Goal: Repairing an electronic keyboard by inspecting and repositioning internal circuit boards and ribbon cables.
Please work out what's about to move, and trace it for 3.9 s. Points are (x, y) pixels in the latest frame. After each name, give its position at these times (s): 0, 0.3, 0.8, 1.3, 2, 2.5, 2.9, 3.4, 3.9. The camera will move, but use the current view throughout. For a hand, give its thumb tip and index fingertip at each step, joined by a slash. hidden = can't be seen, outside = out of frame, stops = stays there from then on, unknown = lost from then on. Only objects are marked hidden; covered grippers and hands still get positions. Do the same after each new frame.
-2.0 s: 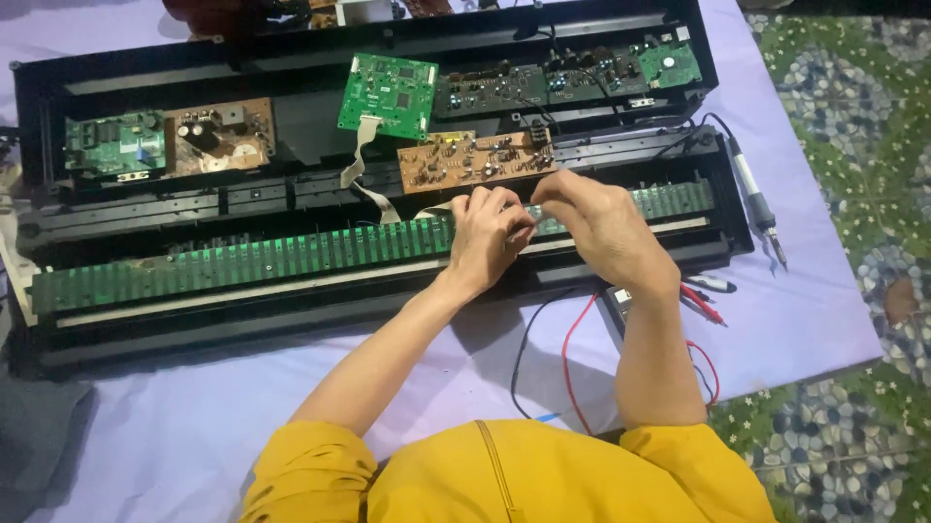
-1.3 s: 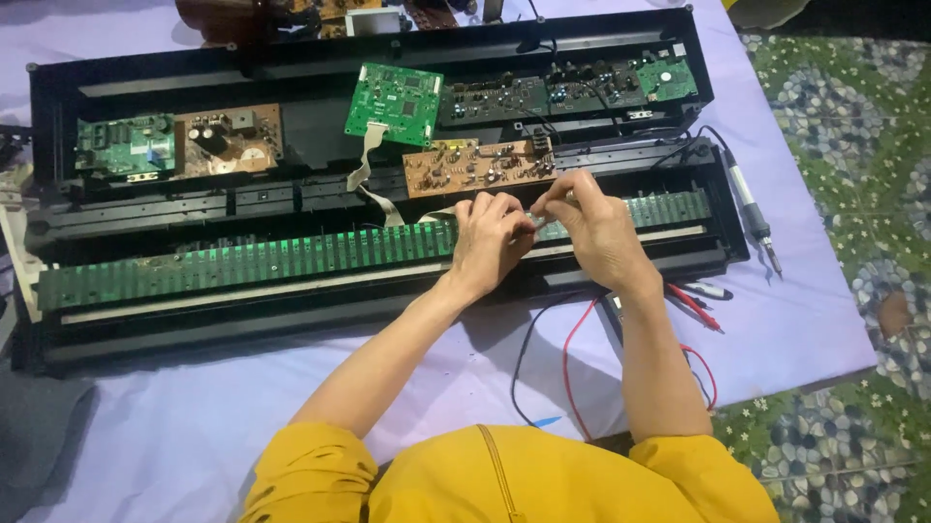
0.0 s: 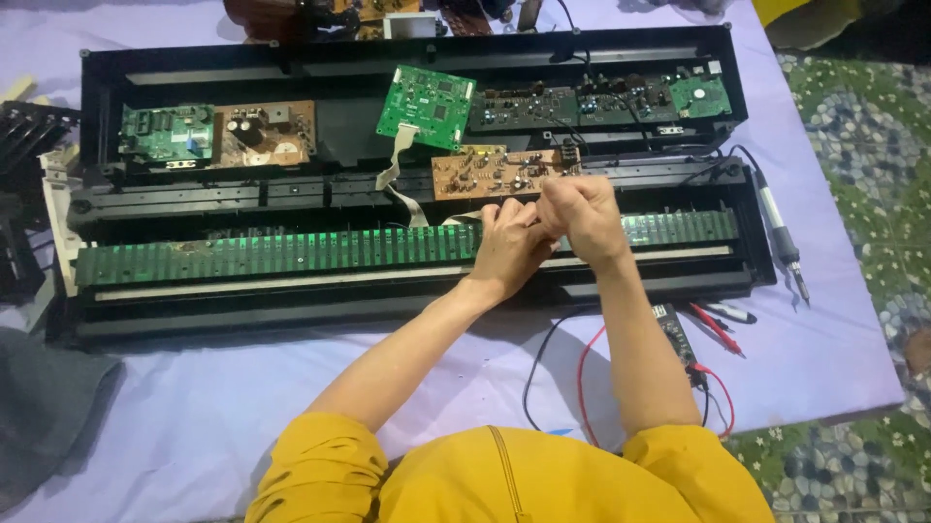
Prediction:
screwdriver: (554, 237) (563, 234) (536, 254) (553, 229) (501, 232) (452, 221) (452, 222) (446, 222) (446, 227)
left hand: (555, 245)/(549, 239) (554, 245)/(548, 241) (531, 209)/(520, 140) (482, 235)/(486, 212) (462, 255)/(448, 222) (455, 253)/(442, 226) (456, 251)/(443, 224) (452, 253)/(442, 225) (456, 238)/(451, 234)
right hand: (549, 179)/(564, 227) (601, 160)/(587, 220) (549, 178)/(552, 236) (606, 151)/(580, 206) (553, 155)/(540, 218) (483, 142)/(480, 202) (483, 140)/(478, 198) (455, 148)/(449, 205) (448, 159)/(433, 200)

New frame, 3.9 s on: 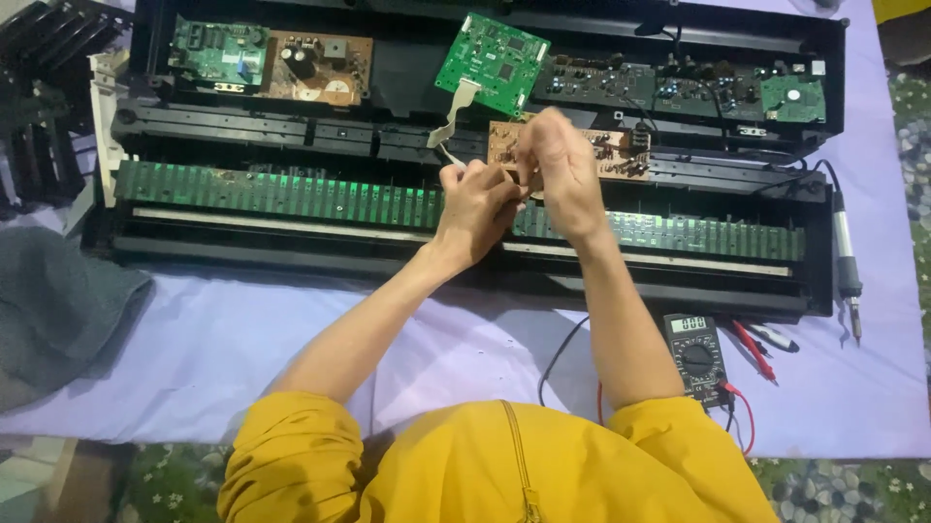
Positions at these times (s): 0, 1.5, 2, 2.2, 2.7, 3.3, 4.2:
right hand: (545, 116)/(515, 160) (531, 150)/(506, 135) (552, 116)/(529, 175) (531, 122)/(539, 190) (562, 116)/(539, 175) (515, 159)/(517, 154) (518, 142)/(534, 156)

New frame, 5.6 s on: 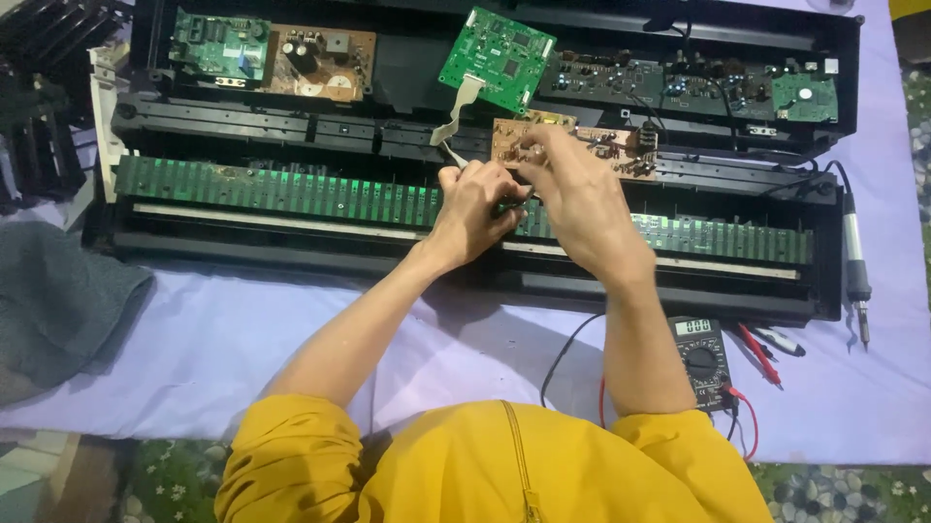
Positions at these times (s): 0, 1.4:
right hand: (526, 161)/(521, 133) (523, 171)/(525, 160)

